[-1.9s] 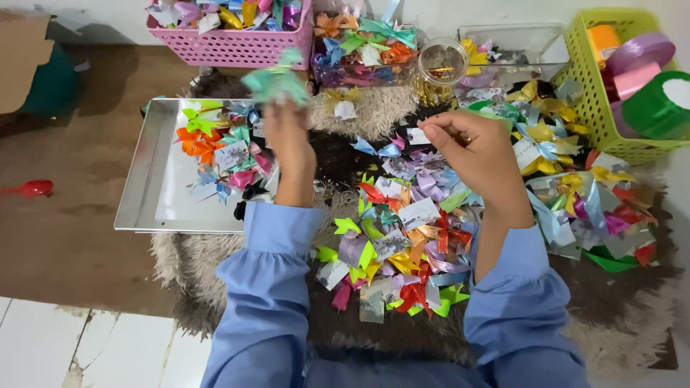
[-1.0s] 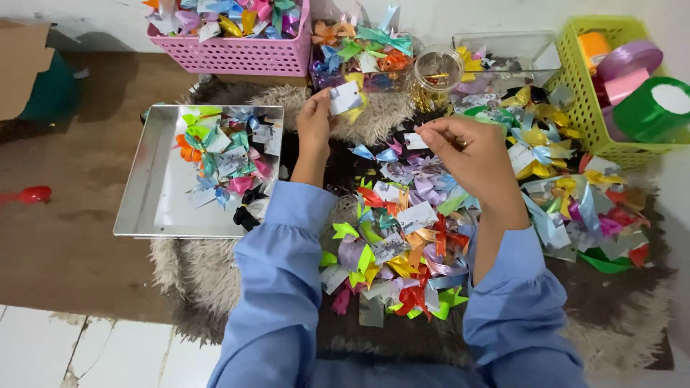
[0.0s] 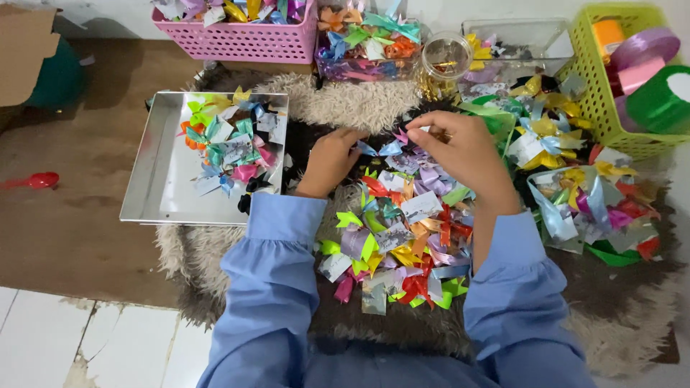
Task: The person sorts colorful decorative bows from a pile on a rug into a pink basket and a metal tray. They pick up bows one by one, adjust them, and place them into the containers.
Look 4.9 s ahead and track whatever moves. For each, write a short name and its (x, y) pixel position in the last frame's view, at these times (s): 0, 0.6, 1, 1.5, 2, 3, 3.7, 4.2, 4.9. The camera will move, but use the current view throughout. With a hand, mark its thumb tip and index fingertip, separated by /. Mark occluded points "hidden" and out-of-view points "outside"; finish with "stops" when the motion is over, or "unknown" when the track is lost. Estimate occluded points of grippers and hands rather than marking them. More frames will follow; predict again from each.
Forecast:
small neon green bow: (348, 220) (345, 228) (392, 135) (378, 129) (374, 138) (225, 186) stops
light blue bow with photo tag: (378, 150) (378, 150) (359, 148) (355, 154) (352, 160) (352, 160) (368, 135) stops
left hand: (360, 149)/(366, 133) (361, 142)/(363, 127) (348, 133)/(363, 127) (372, 147)/(361, 119) (349, 127)/(368, 126) (300, 121)/(329, 108) (341, 124)/(352, 114) (381, 157)/(375, 138) (375, 142)/(366, 128)
right hand: (413, 135)/(412, 129) (362, 272)/(332, 229) (371, 169)/(384, 129) (390, 138)/(390, 109) (379, 143)/(383, 150) (369, 157)/(370, 135) (378, 141)/(378, 148) (385, 134)/(390, 129) (390, 131)/(389, 122)

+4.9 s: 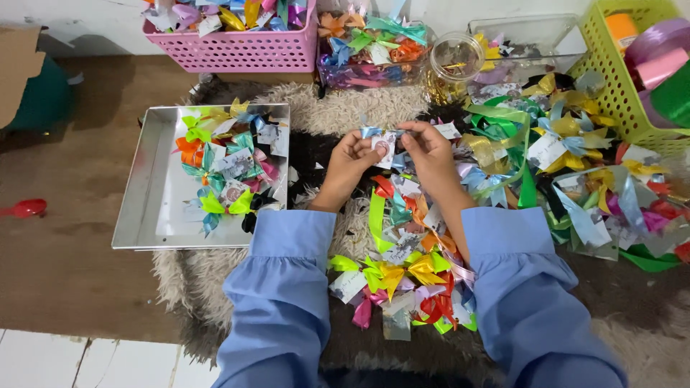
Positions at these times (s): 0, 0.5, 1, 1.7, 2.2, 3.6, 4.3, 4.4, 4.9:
light blue bow with photo tag: (382, 141) (384, 148) (388, 148) (420, 113) hidden hidden hidden hidden hidden
peach bow with tag: (442, 225) (442, 225) (442, 225) (442, 225) (442, 225) (358, 115) (224, 170) stops
teal bow: (398, 208) (398, 208) (398, 208) (398, 208) (398, 208) (398, 208) (413, 204) (415, 204) (378, 143)
left hand: (385, 149)/(375, 135) (379, 143)/(366, 121) (382, 146)/(380, 136) (401, 183)/(387, 124) (393, 173)/(402, 164) (362, 131)/(355, 129) (396, 203)/(414, 178) (393, 199)/(418, 176) (384, 143)/(378, 137)
right hand: (403, 137)/(401, 128) (402, 139)/(400, 129) (406, 137)/(403, 129) (436, 112)/(443, 102) (591, 78)/(609, 69) (427, 171)/(436, 138) (446, 159)/(435, 152) (446, 157)/(435, 151) (440, 158)/(431, 151)

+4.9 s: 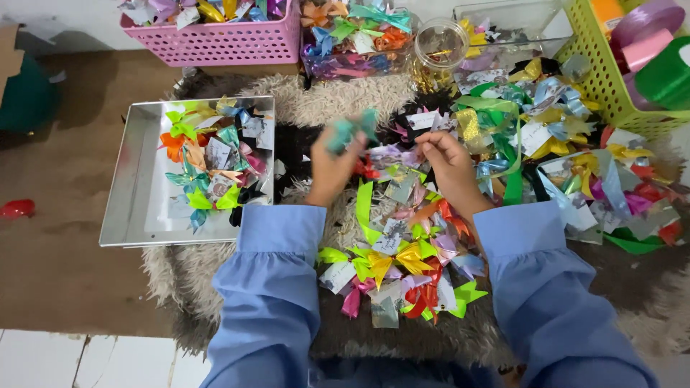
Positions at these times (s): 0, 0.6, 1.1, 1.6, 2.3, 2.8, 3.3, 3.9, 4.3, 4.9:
teal bow: (353, 130) (225, 152) stops
small light blue bow: hidden hidden (358, 140) (263, 92) (216, 140) (183, 173) stops
lavender bow: (390, 157) (377, 177) (368, 177) (299, 134) (241, 183) stops
red bow with tag: (368, 169) (368, 169) (368, 169) (368, 169) (368, 169) (380, 194) (341, 138) (251, 135) stops
bunch of colorful bows: (410, 266) (410, 266) (410, 266) (410, 266) (410, 266) (410, 266) (410, 266) (410, 266) (435, 260) (352, 152)
large neon green bow: (466, 296) (466, 296) (466, 296) (466, 296) (466, 296) (466, 296) (466, 296) (466, 296) (466, 296) (323, 113)
left hand: (370, 132)/(364, 127) (376, 184)/(393, 159) (367, 147)/(366, 124) (277, 97)/(268, 90) (245, 158)/(223, 127) (368, 196)/(378, 181) (348, 152)/(331, 117) (370, 214)/(380, 196) (423, 297)/(446, 270) (334, 149)/(334, 148)
right hand: (426, 146)/(417, 139) (428, 144)/(419, 141) (425, 144)/(416, 142) (424, 146)/(416, 142) (422, 146)/(413, 143) (425, 148)/(415, 145) (424, 150)/(413, 149) (423, 150)/(413, 147) (444, 137)/(434, 132) (408, 166)/(405, 151)

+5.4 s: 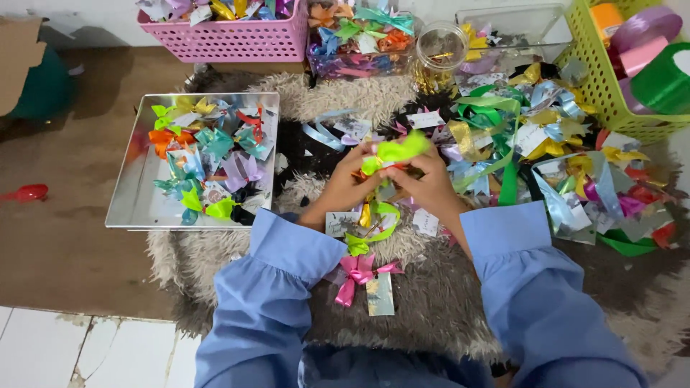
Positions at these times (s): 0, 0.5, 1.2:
bunch of colorful bows: (379, 178) (375, 196) (375, 196)
left hand: (390, 174)/(390, 157) (378, 161)/(373, 157) (383, 167)/(374, 148)

